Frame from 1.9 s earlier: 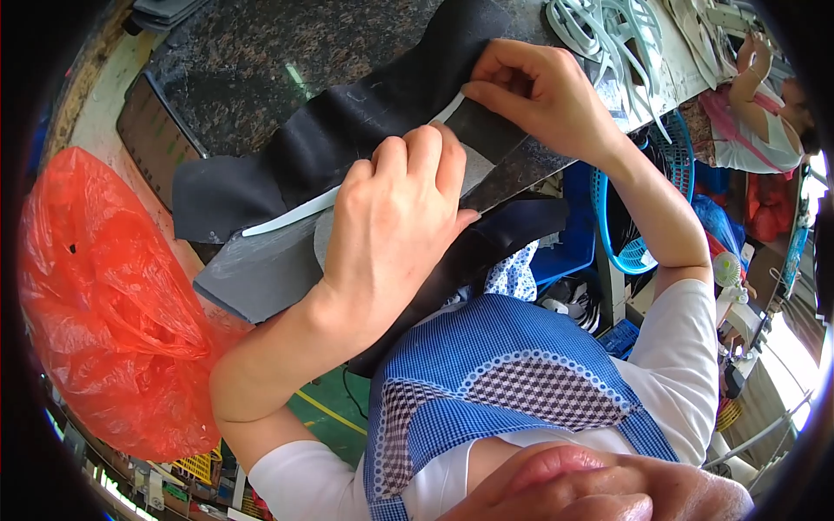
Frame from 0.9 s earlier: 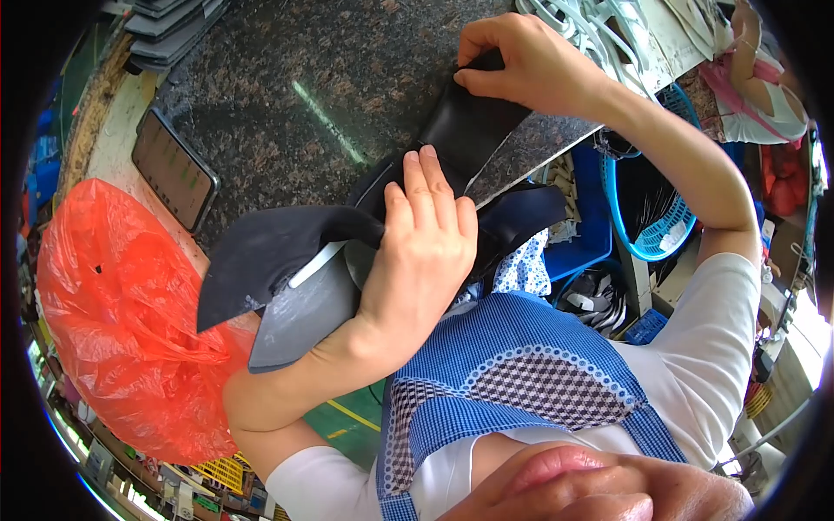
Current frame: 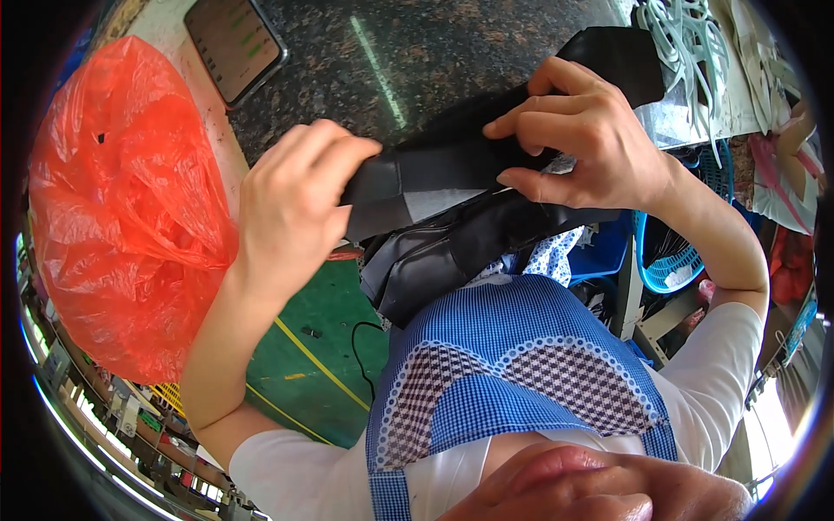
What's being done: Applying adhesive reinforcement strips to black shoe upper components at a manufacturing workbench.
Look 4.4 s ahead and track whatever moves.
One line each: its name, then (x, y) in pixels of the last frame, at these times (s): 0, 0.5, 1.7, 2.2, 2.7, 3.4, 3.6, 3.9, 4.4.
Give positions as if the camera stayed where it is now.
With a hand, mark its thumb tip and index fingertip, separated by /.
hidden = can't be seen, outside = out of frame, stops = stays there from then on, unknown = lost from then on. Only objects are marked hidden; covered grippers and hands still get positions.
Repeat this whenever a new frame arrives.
black shoe upper: (450, 156) (420, 185) (473, 232) hidden hidden hidden hidden hidden hidden
black shoe upper: hidden hidden hidden hidden (429, 77) (452, 92) (435, 94) (428, 130) (424, 125)
white reinforcement strip: hidden hidden hidden hidden (746, 49) (397, 191) (376, 194) (421, 168) (434, 135)
left hand: (363, 182)/(368, 153) (345, 194)/(360, 163) outside unknown
right hand: (523, 178)/(513, 136) (479, 187)/(420, 162) (502, 260)/(499, 242) (658, 11)/(668, 11) unknown

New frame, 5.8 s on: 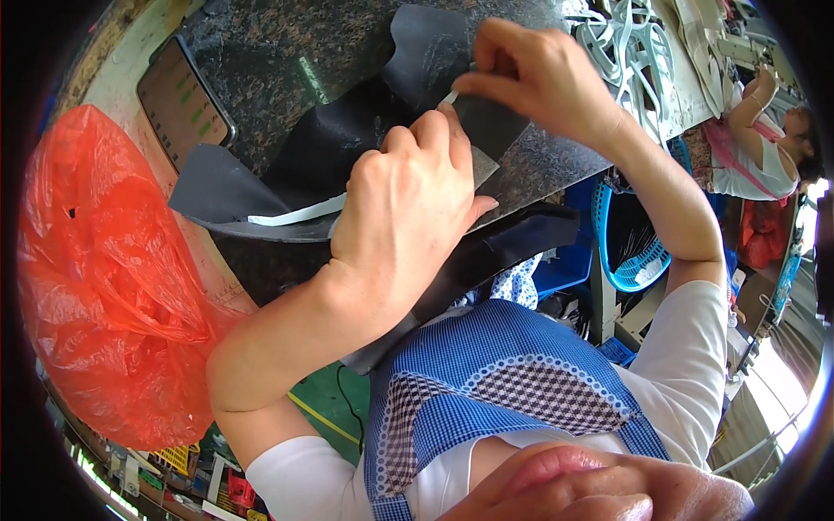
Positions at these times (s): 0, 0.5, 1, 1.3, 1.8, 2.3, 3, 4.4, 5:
black shoe upper: (352, 150) (388, 150) (398, 138) (372, 191) (372, 200) (381, 198) (360, 238) (408, 195) (430, 169)
white reinforcement strip: (332, 204) (398, 157) (412, 136) (298, 234) (301, 241) hidden hidden hidden hidden
left hand: (468, 198)/(437, 116) (371, 134)/(330, 80) (392, 159)/(370, 137) (432, 200)/(427, 196) (422, 214)/(421, 213) (331, 225)/(329, 206) (283, 277)/(299, 240) (500, 126)/(489, 4) (400, 236)/(410, 187)
right hand: (471, 77)/(496, 66) (490, 128)/(466, 86) (475, 81)/(471, 70) (496, 31)/(492, 59) (517, 136)/(491, 111) (458, 179)/(443, 159) (418, 234)/(347, 228) (468, 249)/(479, 236) (474, 192)/(461, 175)

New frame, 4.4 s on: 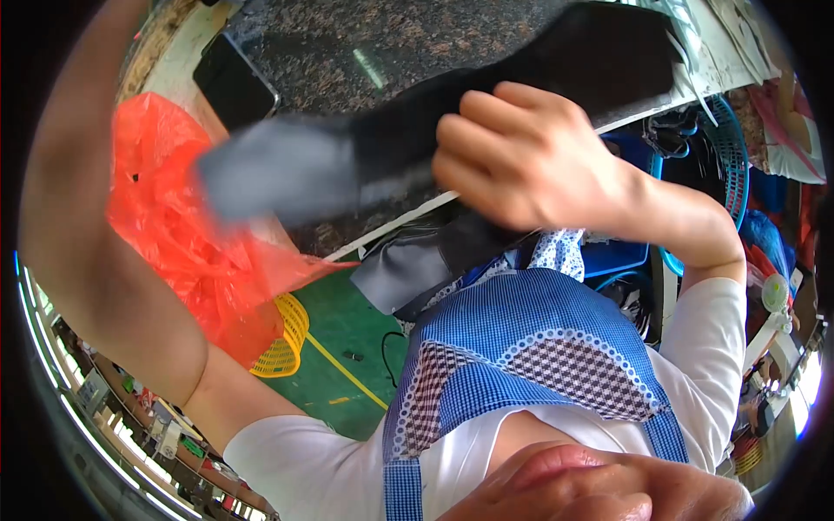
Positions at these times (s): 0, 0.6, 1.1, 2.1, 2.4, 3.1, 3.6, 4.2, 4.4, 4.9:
black shoe upper: (430, 137) (456, 121) (455, 123) (459, 241) hidden hidden hidden hidden hidden hidden
black shoe upper: hidden hidden hidden hidden outside (436, 87) (410, 106) (479, 111) (482, 105) (471, 138)
white reinforcement strip: hidden hidden hidden hidden hidden (681, 25) (702, 64) (413, 180) (412, 173) (463, 151)
left hand: (431, 34)/outside (432, 181)/(439, 137) (437, 174)/(440, 147) outside outside (433, 131)/(444, 116) (340, 159)/(345, 135) (442, 256)/(423, 196) (433, 258)/(425, 198) (431, 236)/(428, 166)
right hand: (489, 188)/(497, 172) (499, 141)/(488, 127) (495, 165)/(487, 142) (488, 251)/(482, 229) (646, 62)/(639, 49) (696, 1)/outside (705, 33)/(648, 13) (426, 179)/(447, 185) (421, 175)/(444, 178) (505, 140)/(516, 134)

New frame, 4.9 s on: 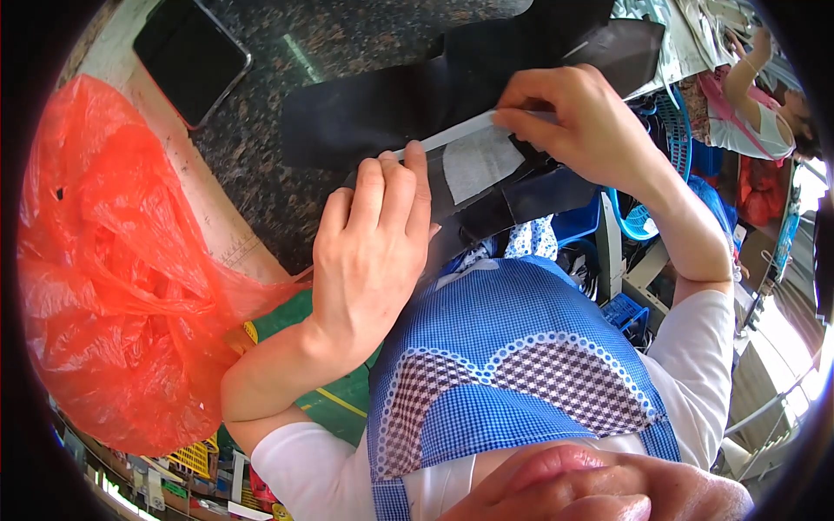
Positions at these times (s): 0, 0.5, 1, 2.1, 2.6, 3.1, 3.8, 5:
black shoe upper: (463, 117) (441, 120) (437, 99) (518, 111) (453, 138) (469, 125) (442, 166) hidden
white reinforcement strip: (456, 132) (462, 125) (446, 110) (347, 105) hidden hidden hidden hidden
stack of folded black shoe uppers: (508, 208) (508, 208) (508, 208) (508, 208) (508, 208) (508, 208) (508, 208) (451, 215)
left hand: (416, 230)/(419, 150) (482, 172)/(488, 123) (472, 155)/(491, 106) (500, 124)/(489, 120) (500, 146)/(502, 148) (417, 146)/(428, 121) (336, 191)/(361, 156) (422, 252)/(441, 168)
right hand: (506, 119)/(512, 114) (528, 85)/(535, 75) (538, 81)/(548, 73) (594, 30)/(561, 48) (571, 116)/(554, 86) (535, 132)/(516, 111) (480, 169)/(430, 144) (536, 242)/(537, 212)

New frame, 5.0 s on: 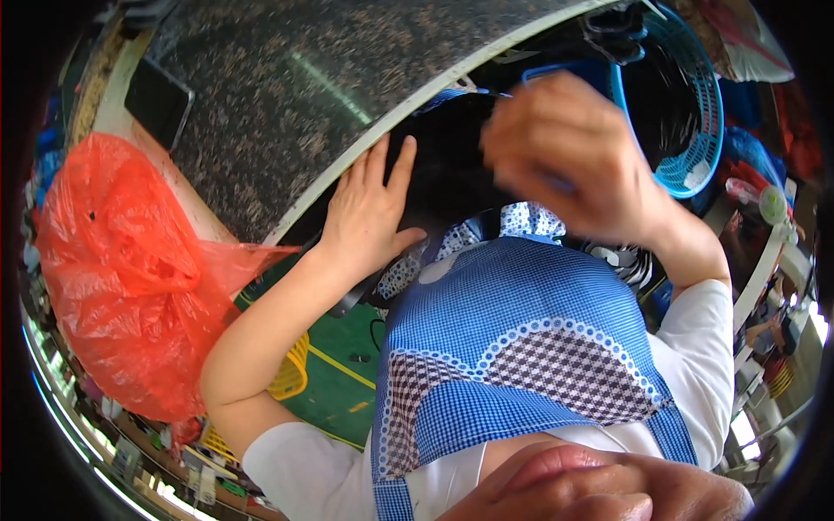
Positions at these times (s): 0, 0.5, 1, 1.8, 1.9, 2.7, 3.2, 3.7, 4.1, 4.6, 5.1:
black shoe upper: hidden hidden hidden hidden hidden hidden hidden outside hidden (348, 50) (365, 69)
white reinforcement strip: hidden hidden hidden hidden hidden hidden hidden outside outside outside (374, 84)
stack of folded black shoe uppers: (437, 182) (453, 186) (545, 87) (674, 136) (667, 123) (686, 116) (686, 116) (686, 116) hidden hidden hidden
stack of flat gray-black shoe uppers: outside outside outside outside outside outside hidden (198, 44) stops
left hand: (415, 225)/(413, 134) (405, 223)/(405, 105) (600, 47)/outside (436, 83)/(442, 38) (432, 66)/(435, 27) unknown
right hand: (509, 193)/(500, 156) (497, 207)/(464, 122) (607, 167)/(640, 100) (694, 147)/(717, 155) (697, 146)/(718, 155) (555, 5)/outside outside outside outside outside (359, 39)/(405, 43)

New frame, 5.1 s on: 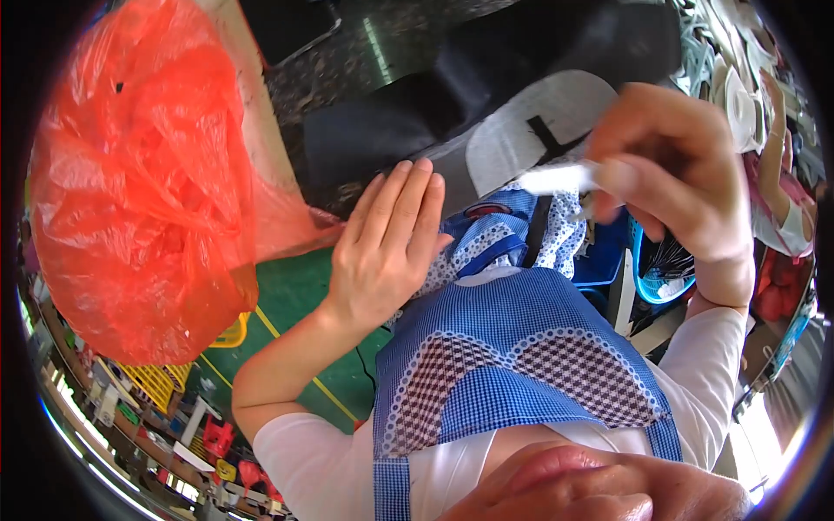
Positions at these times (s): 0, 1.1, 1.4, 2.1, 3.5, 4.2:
black shoe upper: (495, 111) (475, 109) (470, 109) (439, 77) (488, 114) (493, 120)
white reinforcement strip: (567, 178) (493, 120) (487, 121) (407, 101) (477, 104) hidden
left hand: (437, 224)/(435, 183) (505, 203)/(517, 132) (500, 161)/(519, 111) (560, 144)/(550, 74) (445, 107)/(448, 74) (457, 114)/(460, 88)
right hand: (594, 153)/(594, 156) (544, 94)/(564, 78) (564, 66)/(577, 58) (598, 91)/(602, 67) (562, 88)/(549, 81) (555, 98)/(540, 81)

